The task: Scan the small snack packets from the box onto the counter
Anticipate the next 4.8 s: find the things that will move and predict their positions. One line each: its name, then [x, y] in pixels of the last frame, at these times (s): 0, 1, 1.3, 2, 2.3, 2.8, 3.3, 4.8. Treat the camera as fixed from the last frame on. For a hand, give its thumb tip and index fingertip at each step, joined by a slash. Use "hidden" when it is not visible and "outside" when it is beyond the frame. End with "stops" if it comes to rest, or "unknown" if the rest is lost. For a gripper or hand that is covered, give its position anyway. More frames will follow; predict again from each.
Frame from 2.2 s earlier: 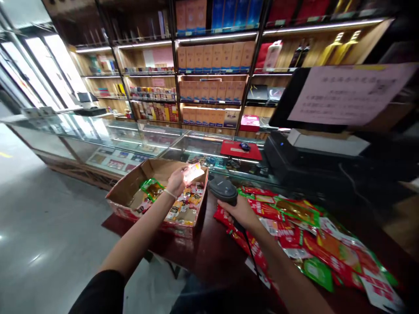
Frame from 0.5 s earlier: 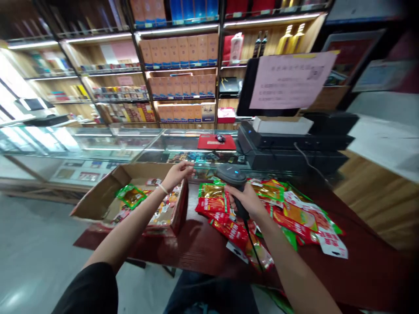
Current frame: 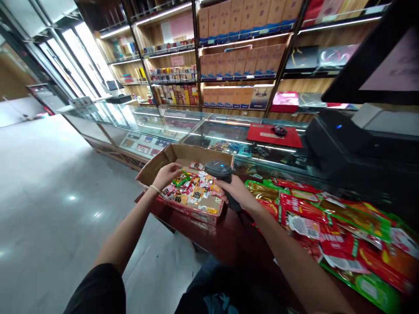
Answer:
black handheld barcode scanner: [221, 174] [217, 173] [222, 173] [292, 193] [338, 207] outside outside [215, 172]
green-edged snack packet: [182, 180] [183, 177] [182, 165] [238, 170] [254, 174] [343, 193] [347, 208] [347, 208]
left hand: [184, 172]/[183, 169] [177, 180]/[179, 172] [187, 160]/[184, 162] [234, 171]/[227, 172] [256, 175]/[247, 176] [332, 192]/[330, 190] [329, 203]/[334, 198] [184, 190]/[188, 183]

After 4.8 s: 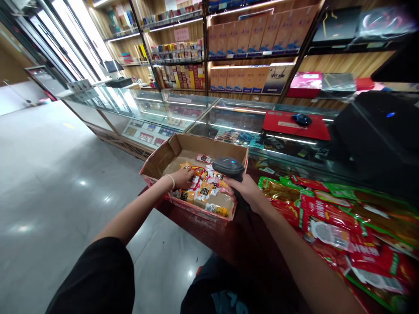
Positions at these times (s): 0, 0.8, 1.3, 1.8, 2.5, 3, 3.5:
black handheld barcode scanner: [230, 171] [243, 178] hidden hidden outside [404, 239] [252, 180]
small pink and white snack packet: hidden [189, 151] [230, 160] [260, 166] [357, 215] [350, 214] [340, 212]
left hand: [190, 186]/[194, 178] [189, 154]/[188, 151] [224, 160]/[221, 159] [250, 168]/[248, 167] [344, 232]/[350, 219] [306, 205]/[318, 196] [192, 176]/[193, 170]
right hand: [222, 179]/[231, 191] [234, 186]/[239, 184] unknown

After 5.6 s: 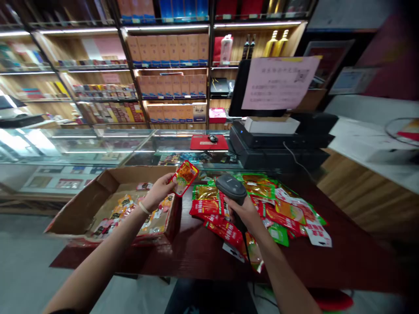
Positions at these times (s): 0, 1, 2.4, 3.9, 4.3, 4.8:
black handheld barcode scanner: [232, 191] [272, 196] [158, 188] [194, 192] [207, 207] [257, 202]
red-edged orange snack packet: [185, 177] [238, 189] stops
large white and red snack packet: hidden hidden [143, 206] [120, 186] [143, 187] hidden
left hand: [180, 181]/[183, 179] [229, 188]/[233, 182] [130, 219]/[142, 208] [116, 167]/[120, 175] [142, 165]/[146, 180] unknown
right hand: [224, 198]/[230, 205] [263, 201]/[265, 211] [150, 196]/[160, 200] [185, 203]/[192, 210] [201, 221]/[209, 224] [249, 210]/[253, 217]

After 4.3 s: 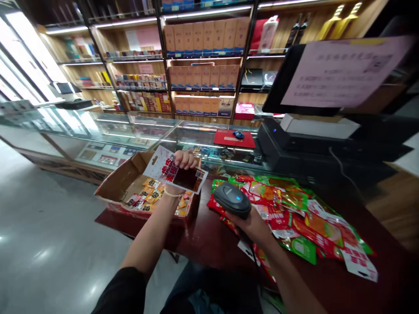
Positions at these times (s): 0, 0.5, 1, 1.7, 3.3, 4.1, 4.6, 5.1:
black handheld barcode scanner: [232, 202] [289, 209] [322, 221] [263, 193] [181, 176] [238, 181] [273, 193] [284, 202]
large white and red snack packet: [175, 171] hidden hidden [253, 199] stops
small pink packet with black label: hidden hidden hidden hidden [141, 193] [198, 162] [224, 169] [233, 181]
right hand: [225, 214]/[232, 219] [278, 215]/[281, 223] [310, 224]/[309, 233] [252, 199]/[257, 209] [175, 183]/[182, 188] [227, 188]/[230, 196] [262, 196]/[263, 209] [273, 205]/[275, 221]

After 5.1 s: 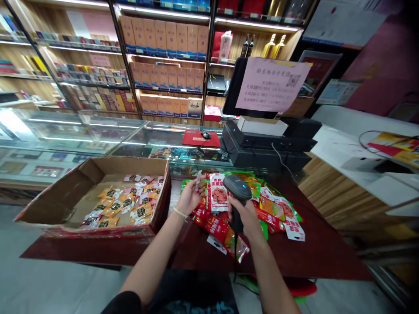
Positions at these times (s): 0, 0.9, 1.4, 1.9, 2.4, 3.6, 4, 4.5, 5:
black handheld barcode scanner: [238, 193] [242, 213] [266, 216] [273, 214] [200, 184] [146, 180] [149, 181] [171, 184] [174, 194]
small pink packet with black label: [198, 180] [211, 184] [231, 173] [243, 181] stops
small orange packet with black label: hidden hidden hidden hidden hidden [119, 191] [121, 176] [130, 177] [143, 178]
left hand: [199, 178]/[205, 178] [213, 185]/[210, 183] [238, 175]/[236, 174] [240, 182]/[243, 179] [154, 174]/[160, 170] [113, 202]/[116, 194] [114, 176]/[113, 179] [102, 167]/[133, 167] [138, 170]/[147, 168]
right hand: [229, 197]/[232, 210] [234, 219]/[236, 220] [256, 218]/[258, 224] [263, 216]/[264, 222] [191, 192]/[198, 199] [137, 190]/[149, 196] [141, 188]/[151, 193] [162, 193]/[170, 199] [165, 204]/[173, 209]

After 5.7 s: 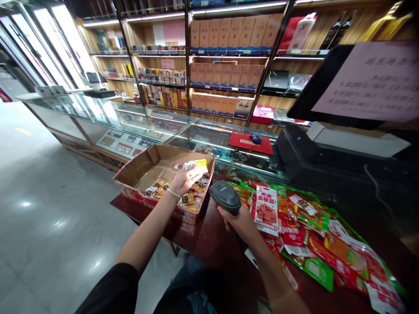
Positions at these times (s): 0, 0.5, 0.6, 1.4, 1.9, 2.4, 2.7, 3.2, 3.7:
black handheld barcode scanner: [226, 200] [279, 218] [300, 227] [305, 228] [231, 188] [209, 179] [210, 178] [218, 179] [224, 187]
small orange packet with black label: [196, 167] [224, 179] [238, 187] [247, 206] [246, 202] [244, 198] [244, 198] [244, 198] hidden
small orange packet with black label: hidden hidden hidden hidden hidden hidden hidden [190, 179] [188, 164]
left hand: [198, 168]/[199, 166] [230, 180]/[227, 176] [244, 188]/[241, 183] [254, 209]/[259, 202] [186, 180]/[189, 176] [182, 189]/[185, 187] [184, 201]/[187, 194] [188, 182]/[184, 183] [185, 168]/[186, 168]
right hand: [218, 207]/[226, 216] [270, 222]/[271, 222] [290, 229]/[290, 235] [292, 230]/[291, 239] [223, 195]/[228, 204] [202, 187]/[207, 190] [204, 186]/[209, 188] [211, 186]/[216, 192] [215, 194]/[223, 203]

